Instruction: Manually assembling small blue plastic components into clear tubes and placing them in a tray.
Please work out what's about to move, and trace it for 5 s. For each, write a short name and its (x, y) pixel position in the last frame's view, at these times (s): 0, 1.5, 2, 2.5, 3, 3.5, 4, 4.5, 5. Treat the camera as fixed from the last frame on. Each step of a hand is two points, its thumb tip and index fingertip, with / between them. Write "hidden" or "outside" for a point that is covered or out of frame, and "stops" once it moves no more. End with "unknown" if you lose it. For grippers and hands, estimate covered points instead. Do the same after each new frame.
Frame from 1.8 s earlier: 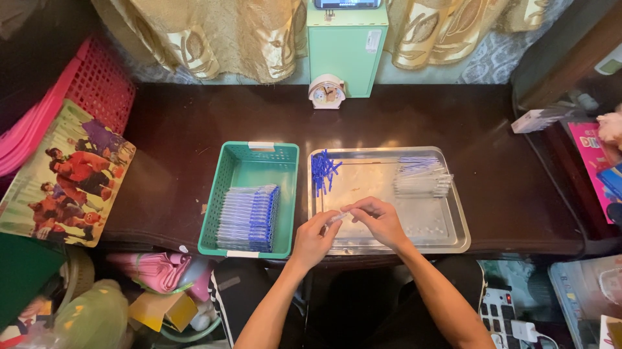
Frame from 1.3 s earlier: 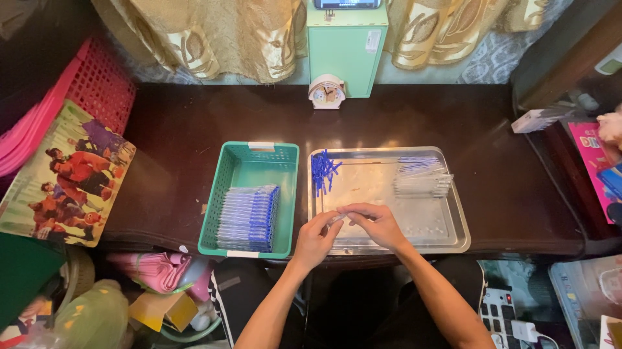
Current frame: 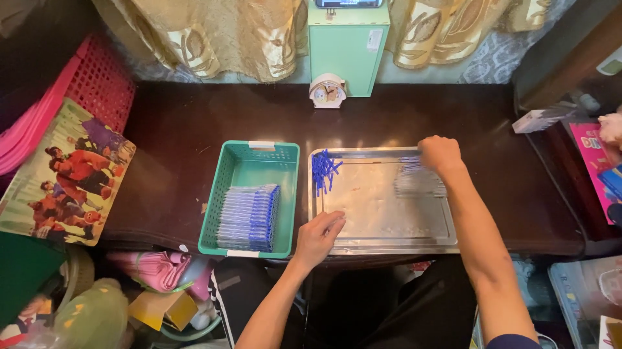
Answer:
thin pen ink refill: hidden (406, 146) (376, 202) (363, 213) (355, 214) (347, 215) (334, 222) hidden hidden
right hand: (428, 157)/(423, 156) (419, 156)/(418, 152) (389, 205)/(385, 201) (373, 211)/(372, 215) (363, 216)/(355, 212) (357, 219)/(345, 195) (357, 209)/(347, 193) (349, 181)/(345, 173) (345, 170)/(341, 165)

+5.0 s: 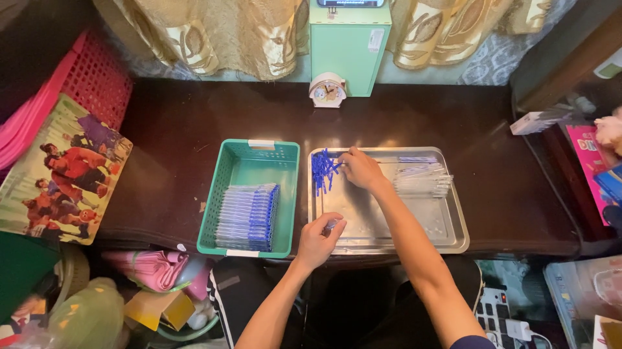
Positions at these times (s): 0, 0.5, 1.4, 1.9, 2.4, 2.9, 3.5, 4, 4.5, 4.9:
blue plastic pen piece: hidden (338, 166) (340, 162) (348, 181) (347, 210) (345, 219) (341, 223) stops
right hand: (345, 170)/(341, 165) (342, 167)/(340, 165) (345, 166)/(343, 162) (355, 179)/(349, 179) (359, 204)/(352, 207) (354, 215)/(345, 217) (350, 218)/(340, 216) (349, 221)/(339, 218) stops

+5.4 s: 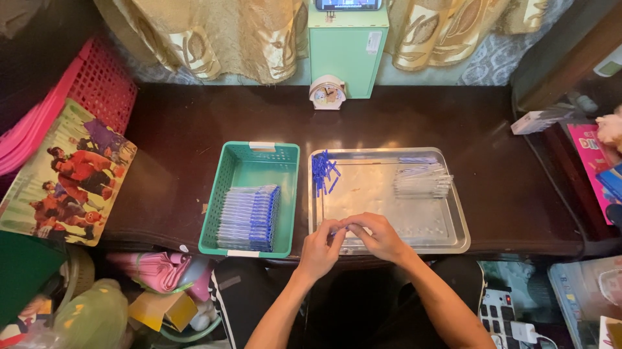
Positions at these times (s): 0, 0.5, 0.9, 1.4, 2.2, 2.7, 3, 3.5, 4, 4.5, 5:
clear pen barrel: (332, 234) (327, 259) (264, 247) (243, 227) hidden hidden hidden hidden hidden hidden hidden
blue plastic pen piece: (341, 230) (338, 253) (283, 242) hidden hidden hidden hidden hidden hidden hidden hidden
left hand: (344, 233)/(341, 228) (325, 266)/(324, 256) (262, 258)/(264, 248) (241, 228)/(245, 223) (241, 228)/(243, 227) (241, 227)/(241, 229) (241, 228)/(241, 228) (241, 228)/(241, 229) (252, 220)/(252, 221) (388, 239)/(392, 221) (428, 233)/(416, 229)
right hand: (349, 224)/(341, 223) (345, 245)/(340, 245) (349, 250)/(343, 242) (344, 248)/(339, 242) (344, 245)/(341, 240) (346, 242)/(344, 237) (347, 242)/(344, 238) (347, 241)/(346, 237) (354, 230)/(353, 231) (384, 212)/(381, 214) (371, 223)/(381, 219)

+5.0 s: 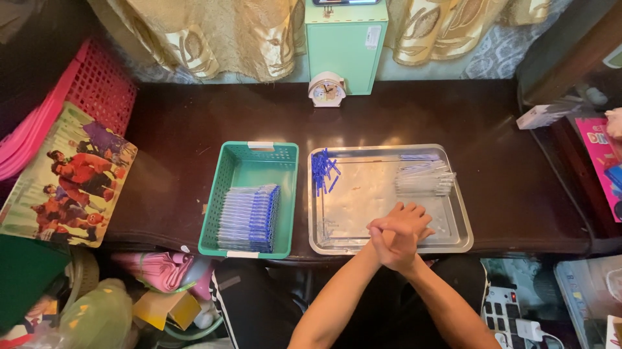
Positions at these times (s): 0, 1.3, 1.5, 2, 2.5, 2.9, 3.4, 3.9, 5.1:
clear pen barrel: hidden hidden hidden hidden hidden hidden (427, 194) (432, 197) (341, 213)
left hand: (430, 231)/(418, 227) (440, 234)/(423, 242) (436, 236)/(422, 242) (427, 220)/(426, 210) (419, 209)/(416, 208) (421, 206)/(419, 205) (423, 202)/(420, 202) (423, 204)/(420, 206) (336, 221)/(345, 208)
right hand: (370, 224)/(379, 219) (363, 229)/(367, 232) (363, 229)/(366, 232) (365, 230)/(367, 233) (364, 231)/(367, 234) (364, 231)/(367, 234) (365, 230)/(367, 234) (365, 230)/(367, 234) (342, 232)/(342, 228)

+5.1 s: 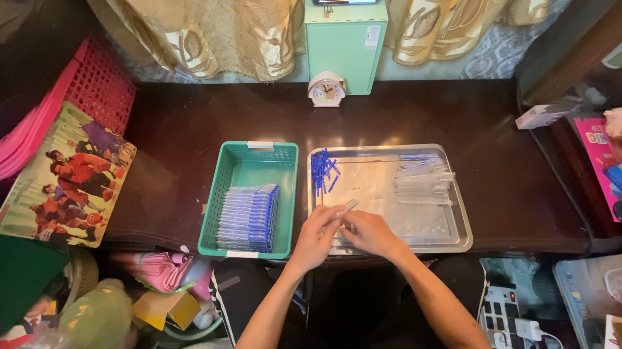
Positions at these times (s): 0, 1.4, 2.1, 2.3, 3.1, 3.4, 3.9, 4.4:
clear pen barrel: (342, 212) (335, 215) (339, 217) (340, 216) (340, 215) (339, 214) (332, 225) (330, 226)
left hand: (338, 220)/(346, 207) (331, 222)/(336, 217) (337, 224)/(339, 219) (336, 224)/(339, 218) (337, 223)/(339, 218) (336, 222)/(338, 215) (343, 224)/(344, 219) (341, 227)/(343, 219)
right hand: (343, 231)/(343, 227) (345, 217)/(343, 218) (354, 211)/(351, 205) (354, 210)/(351, 204) (352, 210)/(347, 204) (356, 205)/(349, 194) (406, 162)/(401, 153) (430, 163)/(422, 157)

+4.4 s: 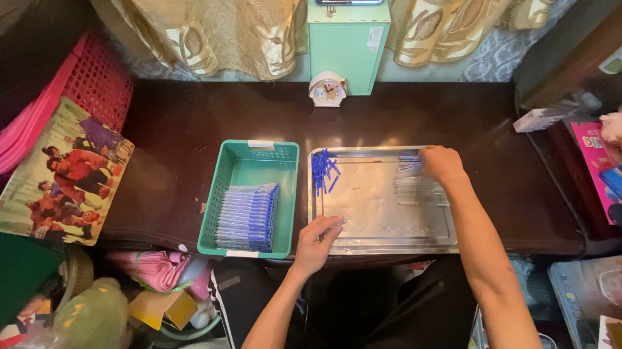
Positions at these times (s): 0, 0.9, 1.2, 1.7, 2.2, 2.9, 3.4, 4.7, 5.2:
thin pen ink refill: hidden hidden hidden (416, 154) (394, 156) (364, 214) (359, 216) (329, 224) hidden
right hand: (429, 165)/(421, 159) (430, 158)/(423, 158) (428, 157)/(423, 158) (428, 156)/(426, 153) (401, 163)/(402, 156) (374, 212)/(372, 216) (367, 217)/(361, 215) (342, 191)/(334, 182) (342, 191)/(342, 189)

